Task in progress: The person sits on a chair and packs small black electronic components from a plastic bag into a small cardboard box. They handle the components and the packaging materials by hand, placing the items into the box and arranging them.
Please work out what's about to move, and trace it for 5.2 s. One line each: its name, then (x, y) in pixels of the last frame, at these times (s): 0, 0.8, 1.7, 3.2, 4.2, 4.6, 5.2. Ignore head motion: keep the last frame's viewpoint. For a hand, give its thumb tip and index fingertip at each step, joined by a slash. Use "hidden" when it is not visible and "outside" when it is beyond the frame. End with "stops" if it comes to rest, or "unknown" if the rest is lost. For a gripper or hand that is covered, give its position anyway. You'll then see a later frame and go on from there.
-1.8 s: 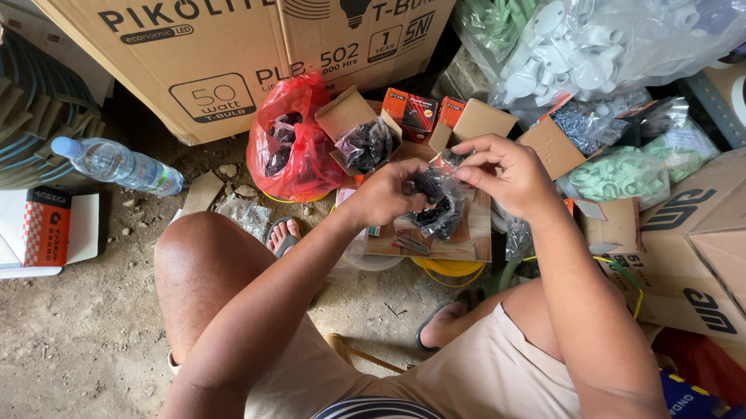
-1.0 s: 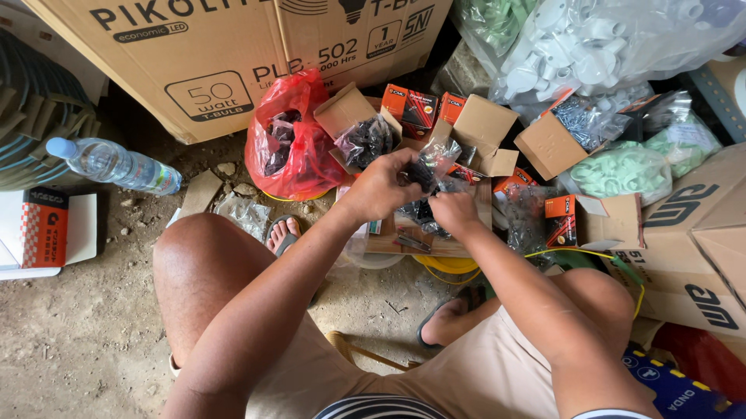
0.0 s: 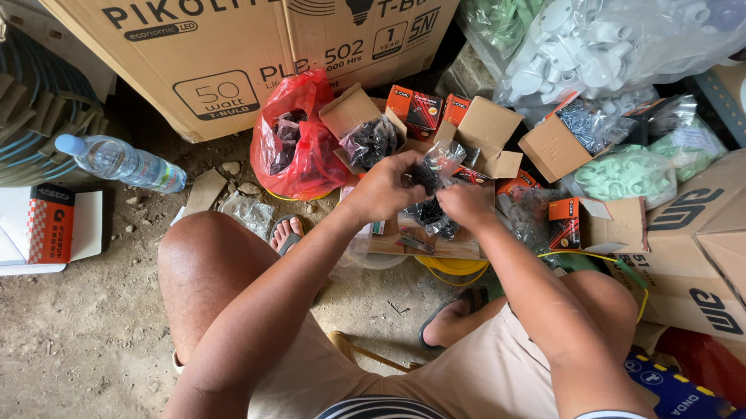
small clear plastic bag of black screws: (431, 169) (446, 186) (445, 178) (455, 174) (473, 182) (495, 200) (472, 152)
left hand: (425, 190)/(431, 172) (433, 207)/(445, 187) (437, 198)/(458, 160) (439, 187)/(451, 164) (449, 184)/(465, 175) (477, 203)/(496, 186) (458, 167)/(473, 146)
right hand: (444, 203)/(445, 204) (480, 178)/(474, 171) (458, 192)/(460, 176) (479, 186)/(482, 179) (501, 200)/(498, 182) (508, 208)/(504, 199) (486, 172)/(484, 166)

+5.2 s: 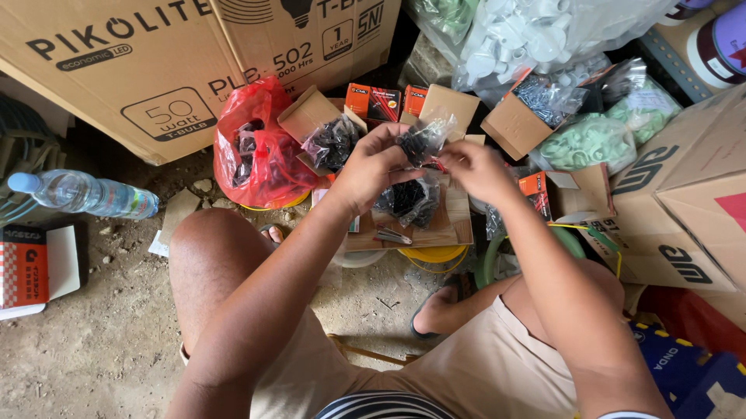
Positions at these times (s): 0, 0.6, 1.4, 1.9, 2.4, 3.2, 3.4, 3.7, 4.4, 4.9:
small clear plastic bag of black screws: (423, 141) (384, 134) (384, 136) (384, 136) (383, 136) (380, 137) (378, 138) (392, 148) (399, 166) (394, 150)
left hand: (407, 157)/(419, 134) (362, 130)/(379, 127) (360, 129)/(376, 127) (360, 129)/(375, 129) (362, 129)/(375, 129) (359, 128)/(374, 128) (358, 132)/(372, 130) (373, 159)/(385, 146) (388, 174)/(399, 155) (385, 165)/(393, 144)
right hand: (442, 159)/(440, 152) (393, 205)/(395, 179) (399, 193)/(405, 185) (407, 184)/(404, 182) (395, 196)/(397, 186) (400, 188)/(401, 190) (404, 166)/(405, 169) (438, 115)/(436, 114) (416, 147)/(407, 141) (421, 135)/(411, 122)

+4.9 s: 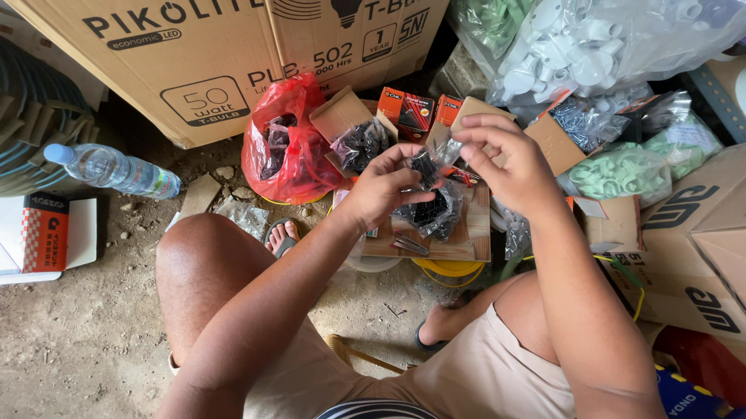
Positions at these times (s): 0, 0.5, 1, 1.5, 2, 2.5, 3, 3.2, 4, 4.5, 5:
small clear plastic bag of black screws: (432, 163) (435, 166) (431, 170) (435, 171) (438, 168) (434, 163) (434, 163) (431, 163) (426, 165) (432, 186) (432, 175)
left hand: (420, 177)/(431, 156) (425, 178)/(430, 156) (427, 180)/(432, 158) (429, 183)/(434, 160) (429, 186)/(435, 162) (429, 185)/(432, 161) (429, 186)/(436, 159) (426, 186)/(433, 161) (411, 186)/(422, 168) (417, 199)/(429, 181) (418, 194)/(433, 173)
right hand: (463, 151)/(455, 137) (450, 171)/(453, 157) (445, 182)/(445, 166) (446, 167)/(453, 171) (457, 173)/(461, 170) (459, 157)/(458, 144) (422, 206)/(424, 198) (424, 201)/(428, 199) (465, 153)/(465, 141) (463, 179)/(456, 169) (459, 170)/(458, 160)

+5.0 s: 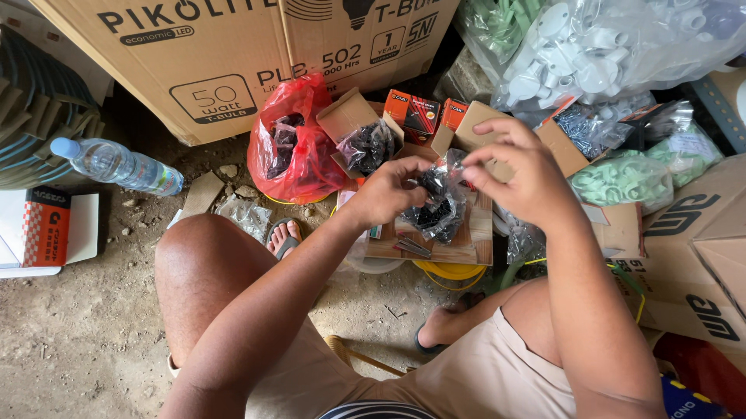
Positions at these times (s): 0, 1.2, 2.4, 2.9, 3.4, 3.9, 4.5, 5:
small clear plastic bag of black screws: (438, 177) (435, 167) (433, 162) (433, 161) (431, 162) (440, 176) (448, 193) (446, 195)
black screw: hidden hidden hidden hidden hidden (482, 156) (460, 170) hidden
left hand: (423, 195)/(438, 175) (420, 185)/(436, 159) (414, 185)/(432, 161) (417, 184)/(434, 159) (414, 184)/(430, 158) (419, 195)/(438, 173) (426, 209)/(449, 188) (426, 206)/(448, 187)
right hand: (466, 171)/(465, 161) (450, 175)/(451, 171) (424, 224)/(438, 224) (429, 220)/(431, 224) (433, 198)/(434, 197) (497, 156)/(494, 145) (475, 165)/(471, 162) (481, 184)/(479, 179)

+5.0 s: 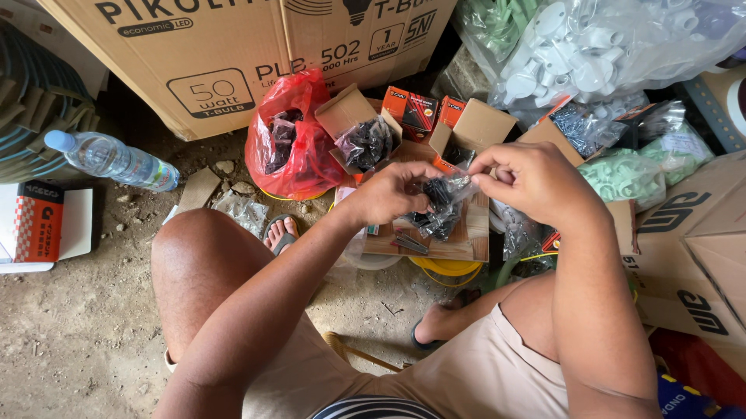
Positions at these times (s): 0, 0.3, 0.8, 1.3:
small clear plastic bag of black screws: (445, 190) (447, 186) (439, 171) (439, 165)
left hand: (425, 201)/(447, 182) (426, 202)/(448, 181) (425, 187)/(443, 163) (422, 187)/(437, 161)
right hand: (481, 178)/(478, 173) (476, 159)/(475, 151) (453, 185)/(459, 169) (470, 157)/(474, 154)

